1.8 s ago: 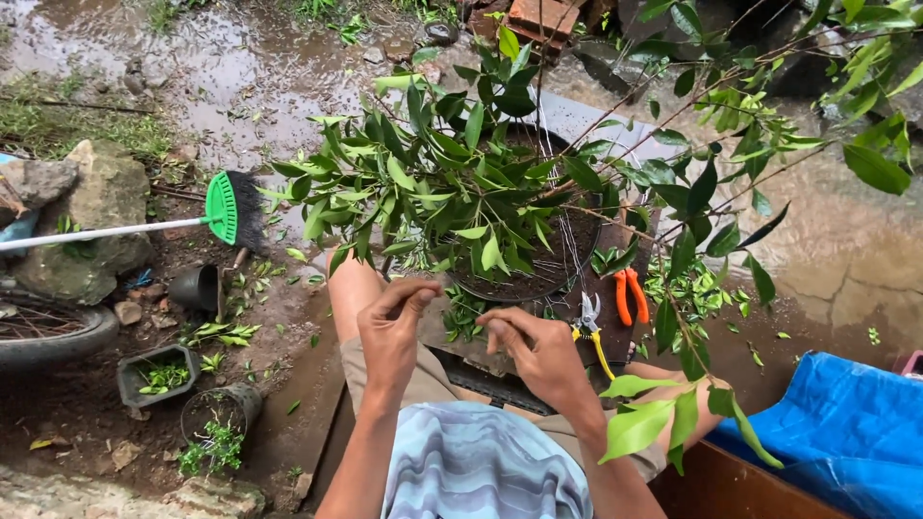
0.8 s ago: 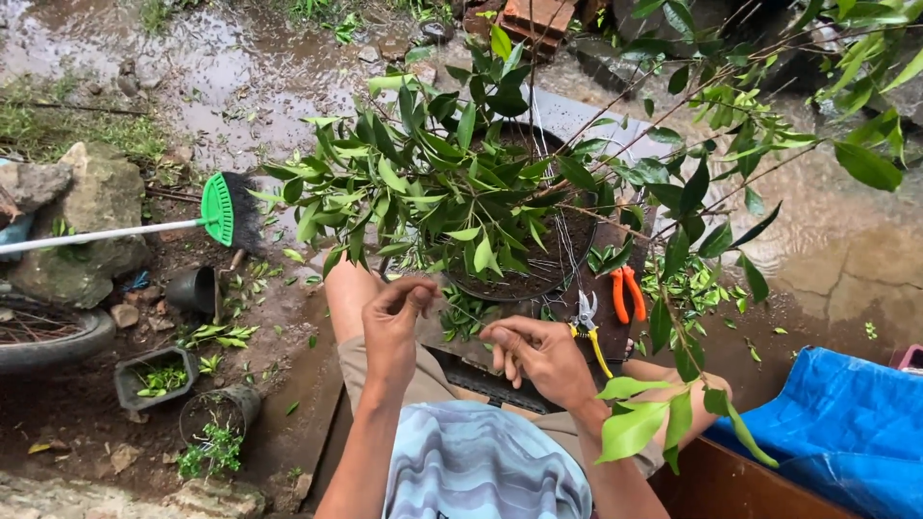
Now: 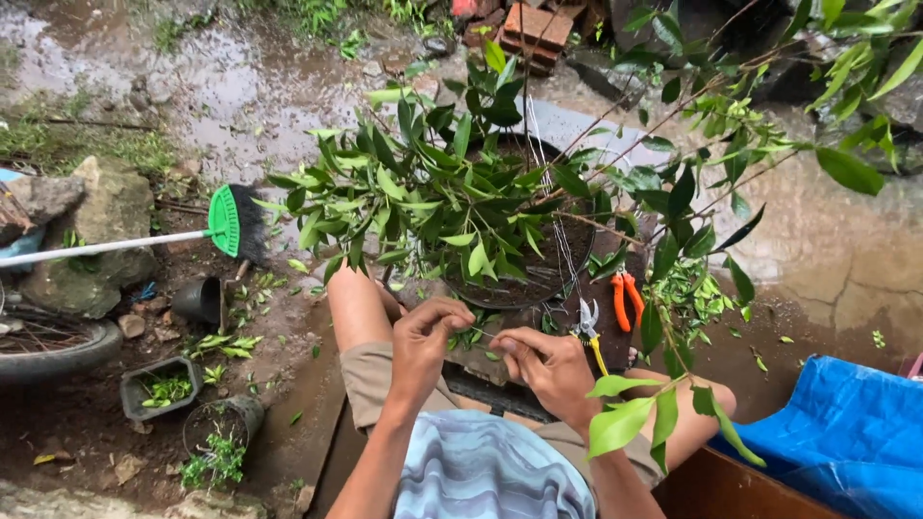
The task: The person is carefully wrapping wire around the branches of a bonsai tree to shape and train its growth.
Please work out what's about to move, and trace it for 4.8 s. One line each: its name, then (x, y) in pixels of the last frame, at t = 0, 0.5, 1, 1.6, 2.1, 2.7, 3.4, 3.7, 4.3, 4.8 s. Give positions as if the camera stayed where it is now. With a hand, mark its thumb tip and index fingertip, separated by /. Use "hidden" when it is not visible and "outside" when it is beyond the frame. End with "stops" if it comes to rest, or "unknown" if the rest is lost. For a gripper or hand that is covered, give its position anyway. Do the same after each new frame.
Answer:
short thin piece of bonsai wire: (483, 332) (483, 326) (481, 294) (486, 312) (502, 284) (497, 274) hidden hidden hidden hidden
left hand: (462, 308)/(472, 320) (453, 304)/(459, 311) (419, 279)/(427, 282) (452, 287)/(455, 290) (459, 275)/(452, 264) (448, 292)/(461, 270) (445, 285)/(447, 277) (431, 355)/(475, 367) (481, 341)/(475, 368) (477, 344)/(483, 343)
right hand: (504, 337)/(492, 348) (512, 335)/(498, 344) (541, 304)/(534, 286) (526, 320)/(515, 329) (541, 294)/(539, 295) (536, 279)/(536, 278) (533, 330)/(530, 324) (546, 360)/(538, 350) (559, 311)/(567, 310) (556, 313)/(564, 312)

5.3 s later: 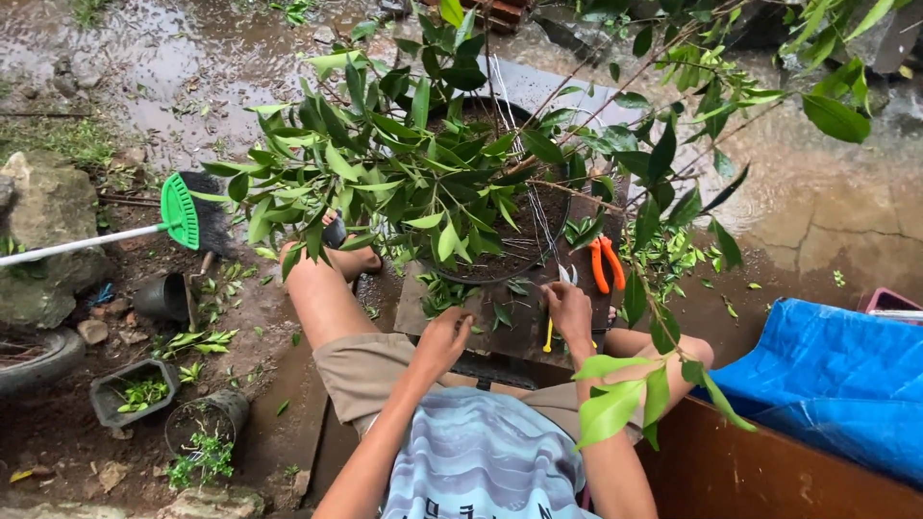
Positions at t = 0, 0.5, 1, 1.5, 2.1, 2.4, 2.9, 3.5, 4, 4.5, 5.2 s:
short thin piece of bonsai wire: (508, 303) (517, 305) (522, 306) (506, 303) (497, 299) (489, 306) (483, 317) (476, 325) (481, 327) (483, 321) (482, 317)
left hand: (468, 319)/(470, 315) (486, 319)/(488, 317) (506, 314)/(505, 308) (486, 311)/(487, 301) (477, 306)/(480, 299) (480, 315)/(479, 304) (474, 321)/(469, 313) (472, 330)/(461, 324) (473, 327)/(478, 320) (474, 320)/(479, 318) (478, 322)/(474, 312)
right hand: (542, 289)/(542, 293) (542, 301)/(544, 305) (542, 310)/(544, 310) (520, 319)/(524, 324) (507, 320)/(509, 301) (497, 315)/(494, 311) (496, 325)/(487, 320) (491, 335)/(484, 330) (490, 337)/(483, 333) (495, 331)/(488, 329) (487, 324)/(495, 329)

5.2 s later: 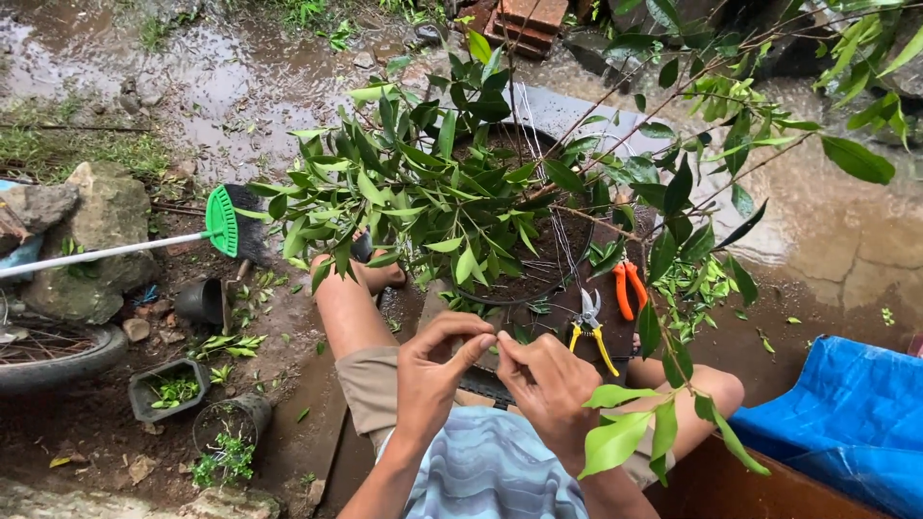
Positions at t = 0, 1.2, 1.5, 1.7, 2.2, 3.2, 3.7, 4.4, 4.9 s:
short thin piece of bonsai wire: (496, 336) (489, 343) (487, 345) (481, 336) (477, 343) (498, 324) (489, 322) (494, 335) (492, 326)
left hand: (492, 341)/(489, 331) (485, 332)/(489, 340) (482, 334)/(485, 343) (474, 329)/(480, 330) (470, 330)/(472, 333) (490, 326)/(487, 315) (476, 319)/(478, 309) (489, 330)/(486, 327) (483, 324)/(480, 324)
right hand: (501, 342)/(509, 348) (503, 348)/(494, 344) (495, 357)/(491, 348) (492, 349)/(487, 338) (490, 353)/(482, 346) (506, 340)/(507, 328) (501, 338)/(500, 329) (505, 343)/(500, 337) (500, 340)/(497, 330)

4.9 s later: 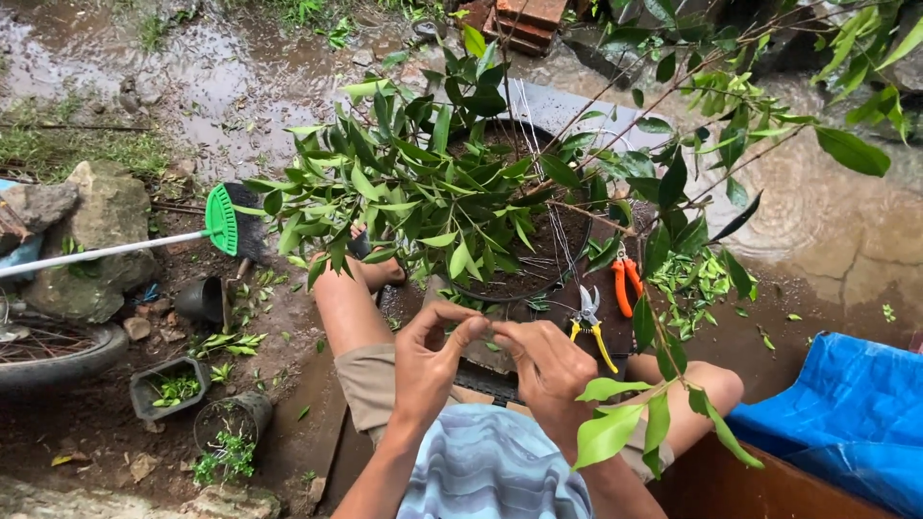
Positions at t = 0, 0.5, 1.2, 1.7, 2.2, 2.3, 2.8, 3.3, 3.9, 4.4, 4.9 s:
short thin piece of bonsai wire: (490, 323) (493, 324) (491, 330) (488, 324) (492, 329) (490, 327) (481, 343) (480, 342) (489, 351) (489, 349) (486, 301)
left hand: (481, 321)/(478, 321) (480, 321)/(481, 316) (485, 322)/(482, 318) (477, 311)/(472, 308) (484, 323)/(478, 324) (482, 323)/(480, 319) (470, 331)/(467, 334) (466, 334)/(462, 331) (474, 352)/(468, 343) (472, 344)/(471, 339) (472, 303)/(467, 297)
right hand: (499, 337)/(495, 327) (506, 339)/(498, 331) (501, 344)/(495, 332) (507, 332)/(495, 328) (502, 339)/(498, 331) (502, 339)/(495, 332) (491, 359)/(481, 352) (494, 354)/(488, 345) (510, 359)/(500, 352) (503, 366)/(495, 358) (512, 300)/(506, 300)

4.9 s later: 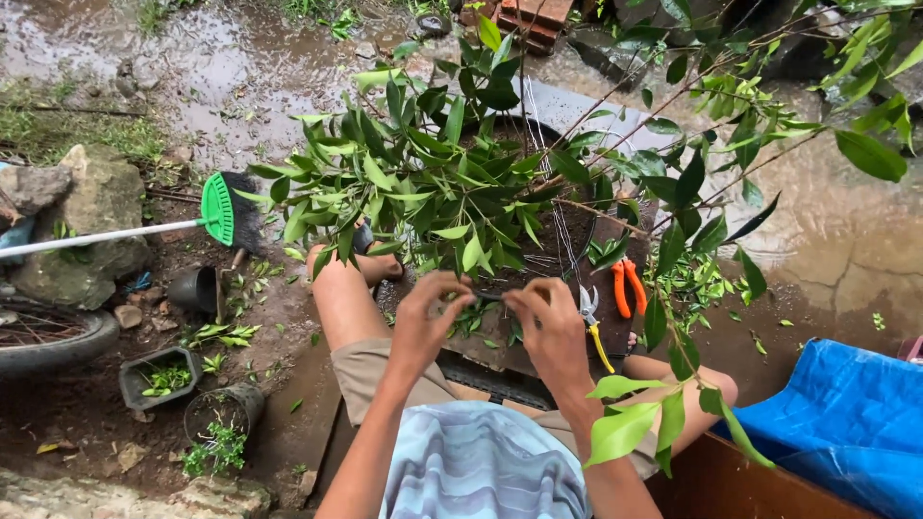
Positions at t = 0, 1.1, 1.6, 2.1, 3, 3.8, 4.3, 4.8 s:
short thin piece of bonsai wire: (489, 297) (505, 311) (513, 313) (527, 315) (520, 303) (526, 297) (534, 304) (526, 308)
left hand: (474, 299)/(470, 292) (446, 303)/(457, 307) (494, 318)/(484, 316) (505, 316)/(500, 313) (483, 307)/(483, 302) (490, 312)/(485, 297) (522, 312)/(520, 299) (501, 307)/(499, 307)
right hand: (515, 296)/(510, 296) (557, 329)/(552, 320) (532, 309)/(544, 314) (547, 320)/(551, 319) (553, 297)/(552, 293) (557, 291)/(557, 292) (553, 299)/(548, 294) (545, 311)/(540, 306)

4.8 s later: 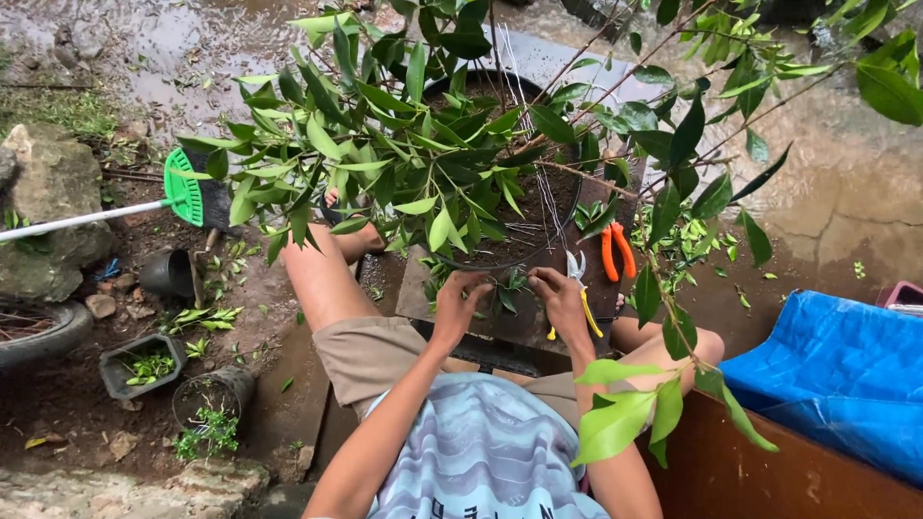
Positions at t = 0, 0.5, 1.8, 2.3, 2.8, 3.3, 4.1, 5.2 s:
left hand: (485, 279)/(483, 278) (459, 286)/(462, 288) (480, 286)/(477, 279) (475, 278)/(470, 284) (473, 274)/(467, 278) (480, 278)/(479, 268) (475, 282)/(478, 277) (469, 278)/(458, 269)
right hand: (531, 280)/(526, 275) (535, 274)/(525, 265) (555, 265)/(554, 254) (501, 297)/(507, 286) (506, 290)/(507, 284) (516, 286)/(514, 281) (554, 267)/(548, 260) (530, 291)/(527, 284)

